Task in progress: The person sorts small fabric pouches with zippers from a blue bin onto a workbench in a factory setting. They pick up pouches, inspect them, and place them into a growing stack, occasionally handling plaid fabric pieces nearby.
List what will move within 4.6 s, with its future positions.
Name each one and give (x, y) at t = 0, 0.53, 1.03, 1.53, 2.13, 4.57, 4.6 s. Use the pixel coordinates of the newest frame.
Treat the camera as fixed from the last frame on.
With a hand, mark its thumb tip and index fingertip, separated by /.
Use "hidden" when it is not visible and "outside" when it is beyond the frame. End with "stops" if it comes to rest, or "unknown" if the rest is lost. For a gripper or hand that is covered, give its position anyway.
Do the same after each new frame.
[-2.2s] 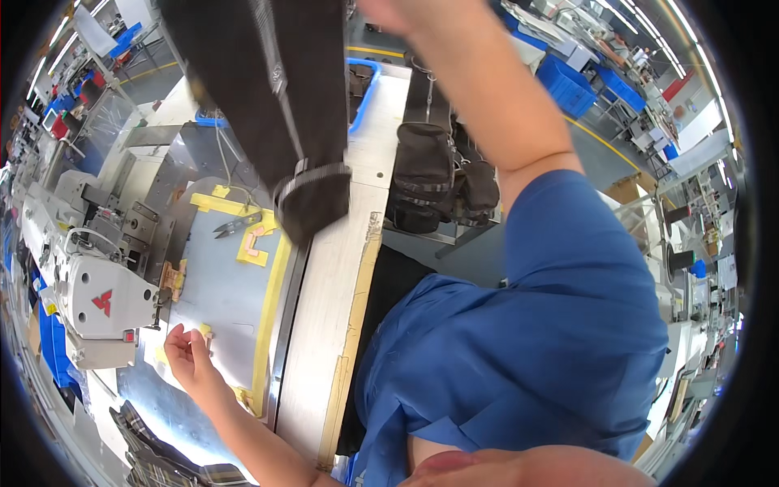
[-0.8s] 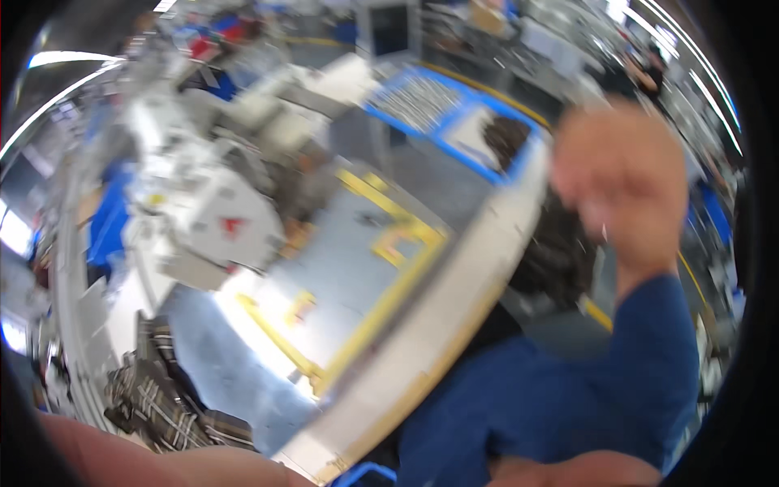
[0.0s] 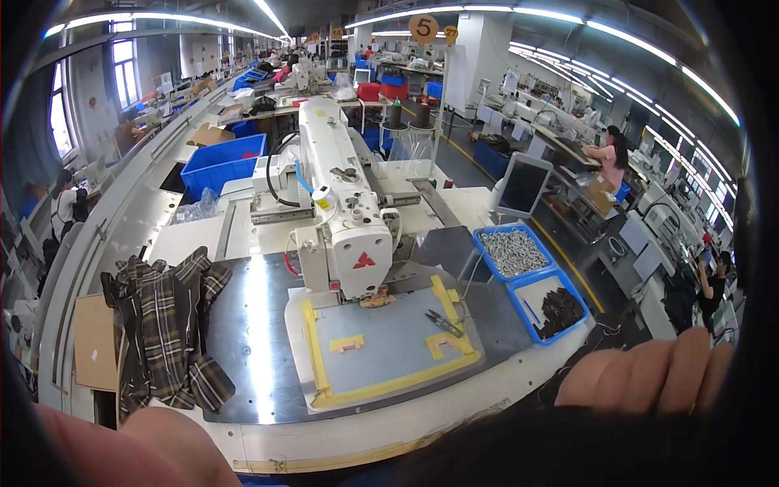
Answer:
left hand: outside outside outside outside (178, 336)/(165, 345) unknown

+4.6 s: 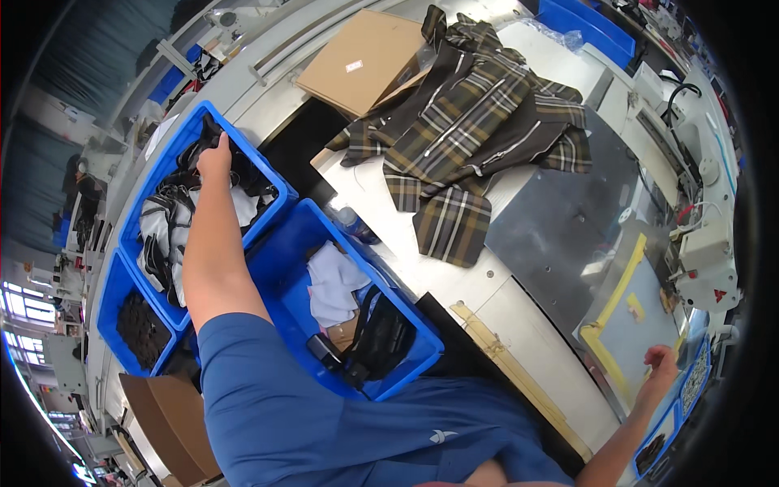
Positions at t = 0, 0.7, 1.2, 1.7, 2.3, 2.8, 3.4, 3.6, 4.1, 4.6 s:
bunch of gray-lined zippered pouches: (208, 136) (247, 101) (576, 260) (573, 286) (567, 273) (558, 261) (543, 251) (557, 259) (620, 289) (630, 287)
left hand: (223, 131)/(214, 153) (225, 119)/(234, 118) (538, 222)/(547, 225) (551, 245)/(558, 228) (562, 262)/(563, 225) (552, 250)/(549, 231) (533, 239)/(536, 222) (550, 250)/(552, 223) (606, 280)/(612, 236) (609, 294)/(622, 253)
right hand: (670, 352)/(654, 355) (634, 331)/(631, 333) (619, 271)/(620, 251) (602, 292)/(603, 267) (716, 350)/(716, 356) (715, 351)/(718, 351) (706, 367)/(708, 366) (709, 365)/(711, 364) (622, 333)/(623, 312) (645, 301)/(638, 283)

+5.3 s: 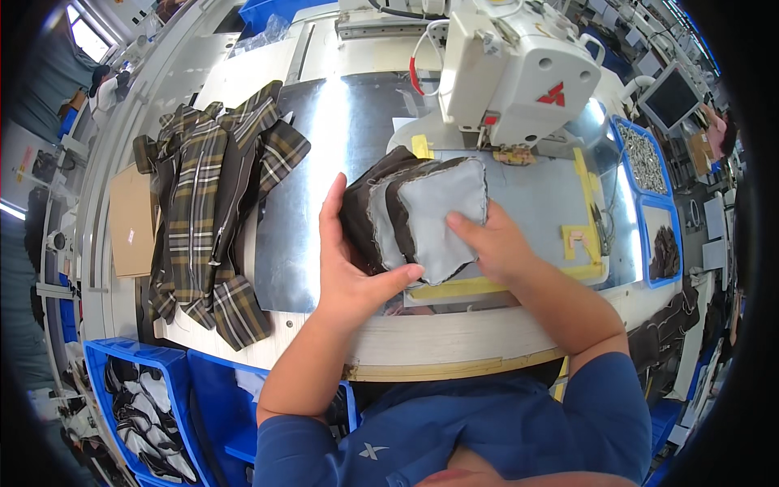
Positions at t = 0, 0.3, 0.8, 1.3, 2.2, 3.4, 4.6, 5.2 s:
bunch of gray-lined zippered pouches: (420, 217) (419, 220) (381, 173) (342, 121) (320, 143) stops
bunch of gray-lined zippered pouches: hidden hidden hidden hidden (158, 389) (105, 379) (297, 314) (339, 84)
left hand: (420, 265)/(345, 174) (411, 257)/(334, 177) (362, 196)/(321, 165) (335, 144)/(277, 132) (166, 386)/(166, 397) (113, 391)/(117, 394) (294, 348)/(274, 325) (272, 325)/(261, 313)
right hand: (450, 215)/(439, 202) (446, 231)/(431, 205) (443, 209)/(436, 198) (443, 211)/(440, 211) (459, 194)/(456, 194) (441, 211)/(442, 213) (327, 297)/(320, 282) (347, 80)/(361, 51)

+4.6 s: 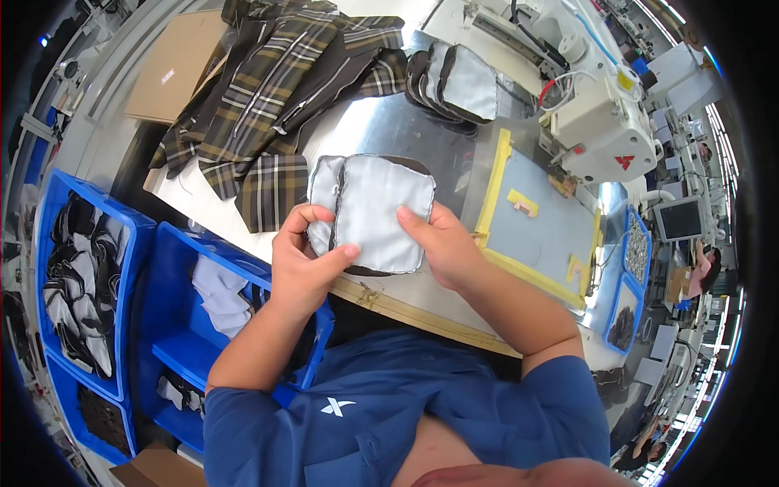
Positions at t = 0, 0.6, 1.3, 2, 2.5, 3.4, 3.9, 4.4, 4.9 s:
bunch of gray-lined zippered pouches: (372, 213) (468, 56) (450, 67) (454, 73) stops
bunch of gray-lined zippered pouches: hidden hidden hidden (77, 257) (80, 255) (227, 259) (247, 271) (249, 261) (252, 254)
left hand: (347, 247)/(330, 216) (312, 220)/(301, 203) (123, 290)/(117, 293) (82, 270)/(80, 264) (89, 261)/(82, 267) (239, 273)/(236, 241) (129, 247)/(127, 256) (141, 262)/(132, 258) (169, 254)/(154, 247)
right hand: (400, 211)/(387, 197) (482, 57)/(498, 45) (434, 105)/(443, 84) (393, 142)/(393, 130) (388, 145)/(390, 138) (267, 254)/(261, 244) (279, 259)/(266, 247) (279, 256)/(268, 257) (277, 254)/(271, 247)

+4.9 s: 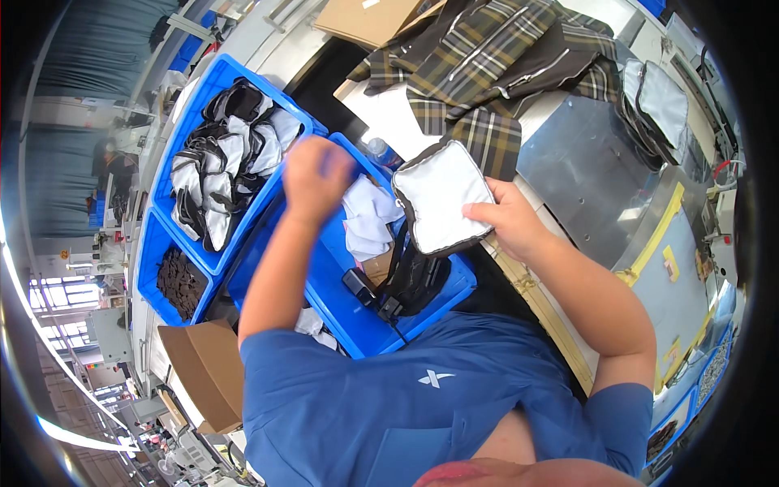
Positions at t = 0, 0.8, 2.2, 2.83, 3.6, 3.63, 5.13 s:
bunch of gray-lined zippered pouches: (443, 197) (437, 201) (623, 176) (675, 111) (666, 101) stops
left hand: (346, 166)/(331, 155) (249, 147)/(248, 144) (556, 209)/(576, 201) (648, 105)/(663, 102) (328, 95)/(309, 90) (287, 112)/(266, 112) (362, 215)/(368, 203)
right hand: (463, 207)/(456, 198) (459, 215)/(455, 210) (610, 203)/(596, 183) (617, 227)/(605, 221) (626, 231)/(620, 225) (627, 231)/(620, 224) (448, 223)/(432, 204)

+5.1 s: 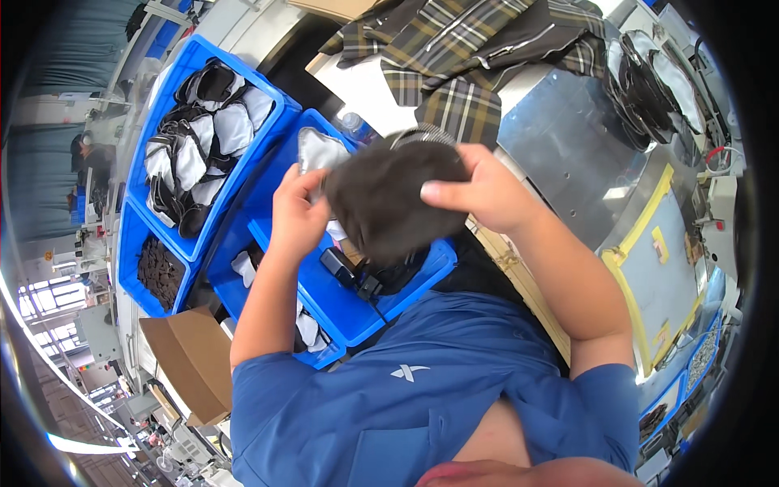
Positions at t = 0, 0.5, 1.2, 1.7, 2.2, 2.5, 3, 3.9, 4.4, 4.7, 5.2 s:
bunch of gray-lined zippered pouches: (389, 195) (385, 223) (392, 214) (394, 191) (388, 192) (388, 194) (388, 195) (364, 177) (441, 179) (601, 75) (666, 62)
left hand: (334, 188)/(341, 176) (366, 247)/(360, 227) (207, 156)/(195, 164) (372, 215)/(365, 208) (235, 147)/(218, 149) (217, 158)/(197, 157) (162, 176)/(160, 173) (300, 165)/(287, 127) (425, 165)/(396, 117) (446, 128)/(428, 93) (373, 146)/(353, 130)
right hand: (424, 194)/(407, 175) (408, 214)/(402, 195) (408, 198)/(404, 195) (407, 163)/(397, 188) (409, 182)/(404, 186) (410, 183)/(401, 185) (407, 187)/(397, 187) (418, 161)/(402, 163) (485, 133)/(449, 132) (651, 81)/(643, 47) (680, 76)/(702, 79)

